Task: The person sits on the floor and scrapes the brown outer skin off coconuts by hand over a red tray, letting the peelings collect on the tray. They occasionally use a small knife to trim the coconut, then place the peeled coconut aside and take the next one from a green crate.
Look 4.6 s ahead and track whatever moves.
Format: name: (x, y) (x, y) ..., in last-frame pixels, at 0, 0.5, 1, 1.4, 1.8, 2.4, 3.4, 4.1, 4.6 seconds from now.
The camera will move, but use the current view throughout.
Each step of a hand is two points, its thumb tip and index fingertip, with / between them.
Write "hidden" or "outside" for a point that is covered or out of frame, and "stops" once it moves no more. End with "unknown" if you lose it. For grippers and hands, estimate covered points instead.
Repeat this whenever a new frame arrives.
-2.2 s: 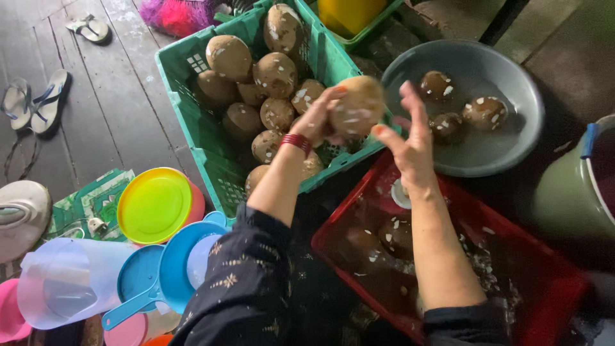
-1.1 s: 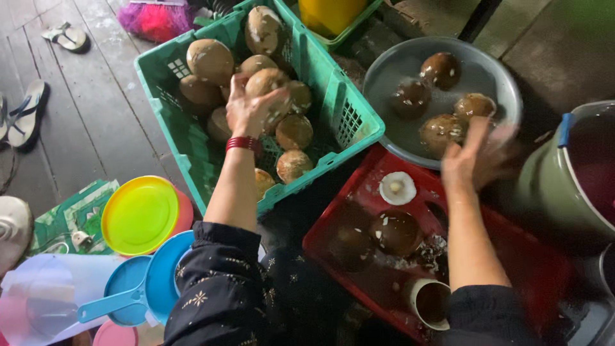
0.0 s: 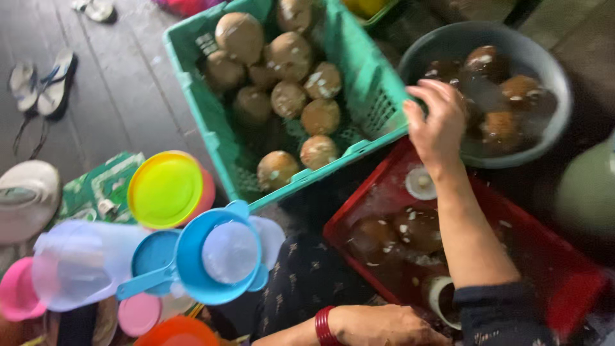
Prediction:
light tan coconut: (278, 170) (287, 179) (338, 118) (482, 158) (458, 147) (478, 148) stops
glossy round coconut: (418, 230) (418, 230) (418, 230) (418, 230) (418, 230) (418, 230) (449, 291) outside outside
small knife: hidden hidden hidden hidden hidden hidden hidden (535, 321) outside
right hand: (394, 111)/(396, 101) (276, 185)/(267, 157) (323, 158)/(354, 111) (457, 167)/(502, 140) (435, 162)/(445, 141) (526, 282)/(547, 261) outside/(487, 336) outside/(516, 339) outside

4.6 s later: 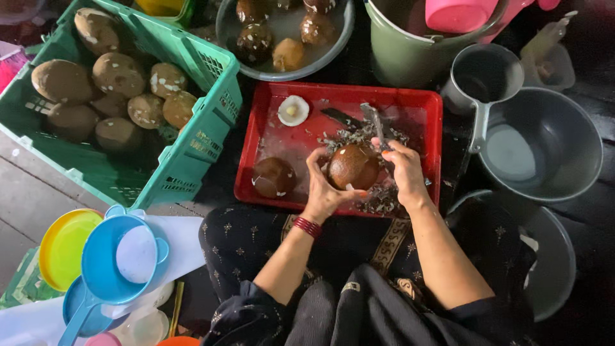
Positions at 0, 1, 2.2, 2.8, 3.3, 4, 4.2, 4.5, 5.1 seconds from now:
glossy round coconut: (353, 167) (348, 157) (344, 153) (351, 157) (344, 148) (354, 148) (350, 148) (348, 151) (355, 151)
small knife: (378, 131) (368, 124) (331, 153) (369, 139) (332, 149) (374, 116) hidden hidden hidden
left hand: (366, 195)/(327, 153) (353, 184)/(326, 137) (356, 162)/(337, 129) (362, 173)/(343, 136) (364, 166)/(348, 128) (366, 170)/(348, 123) (366, 168)/(347, 126) (362, 158)/(350, 123) (362, 172)/(350, 125)
right hand: (385, 156)/(372, 146) (377, 145)/(365, 139) (354, 146)/(353, 137) (361, 139)/(355, 135) (359, 143)/(357, 138) (369, 134)/(360, 134) (362, 136)/(360, 132) (356, 141)/(357, 131) (363, 131)/(355, 135)

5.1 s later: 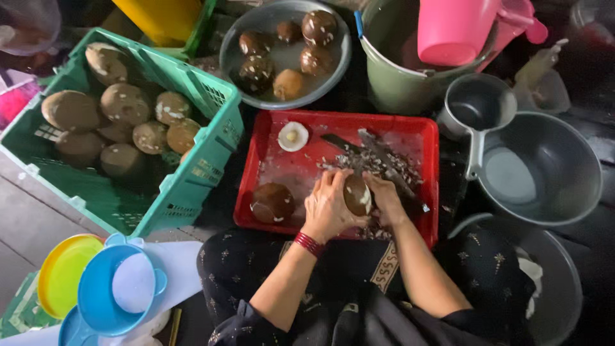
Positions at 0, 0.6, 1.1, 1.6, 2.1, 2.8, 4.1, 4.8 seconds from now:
glossy round coconut: (355, 195) (339, 189) (342, 193) (350, 201) (352, 197) (341, 188) (342, 188) (351, 192)
left hand: (362, 219)/(349, 172) (357, 208)/(339, 164) (354, 214)/(341, 171) (355, 225)/(345, 180) (357, 222)/(348, 172) (354, 201)/(341, 164) (350, 210)/(342, 168) (356, 216)/(352, 167)
right hand: (363, 174)/(355, 177) (355, 184)/(355, 173) (350, 184)/(346, 179) (354, 177)/(345, 180) (361, 173)/(352, 174) (349, 180)/(349, 172) (348, 179)/(346, 176) (364, 174)/(359, 171)

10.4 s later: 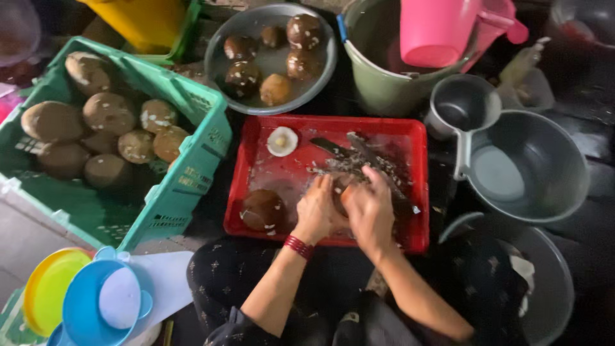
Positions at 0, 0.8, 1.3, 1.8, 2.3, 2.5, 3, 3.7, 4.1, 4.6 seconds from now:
glossy round coconut: (342, 195) (348, 194) (342, 194) (350, 197) (357, 201) (348, 192) (345, 195) (349, 194) (346, 195) (343, 195)
small knife: hidden (368, 161) (324, 193) hidden hidden hidden hidden hidden hidden hidden
left hand: (352, 222)/(342, 176) (358, 221)/(345, 172) (356, 212)/(341, 171) (355, 223)/(347, 179) (355, 226)/(356, 179) (358, 217)/(348, 168) (358, 214)/(345, 175) stops
right hand: (351, 190)/(350, 181) (363, 177)/(359, 175) (345, 191)/(346, 181) (357, 181)/(353, 175) (363, 178)/(359, 175) (364, 179)/(365, 171) (350, 188)/(350, 183) (361, 179)/(360, 177) (357, 182)/(358, 171) (354, 183)/(355, 176)

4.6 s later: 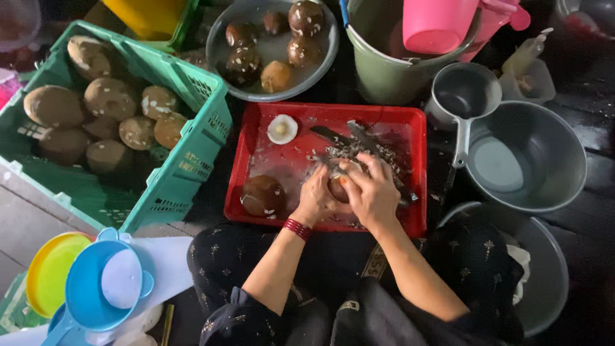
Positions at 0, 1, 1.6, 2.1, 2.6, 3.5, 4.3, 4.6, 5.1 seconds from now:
glossy round coconut: (342, 184) (354, 190) (345, 191) (352, 183) (348, 186) (353, 183) (352, 185) (360, 182) (359, 181)
small knife: hidden (376, 154) (336, 178) (377, 154) (339, 169) (376, 153) hidden hidden (366, 142)
left hand: (357, 202)/(344, 161) (359, 217)/(348, 167) (361, 195)/(351, 169) (363, 207)/(346, 161) (362, 195)/(357, 160) (366, 199)/(349, 166) (366, 199)/(359, 161) (368, 200)/(357, 164) (370, 197)/(360, 160)
right hand: (353, 173)/(354, 165) (374, 167)/(365, 164) (358, 181)/(359, 169) (373, 166)/(367, 163) (364, 170)/(364, 163) (373, 165)/(366, 165) (365, 169)/(364, 158) (367, 165)/(368, 157) (370, 166)/(369, 168)

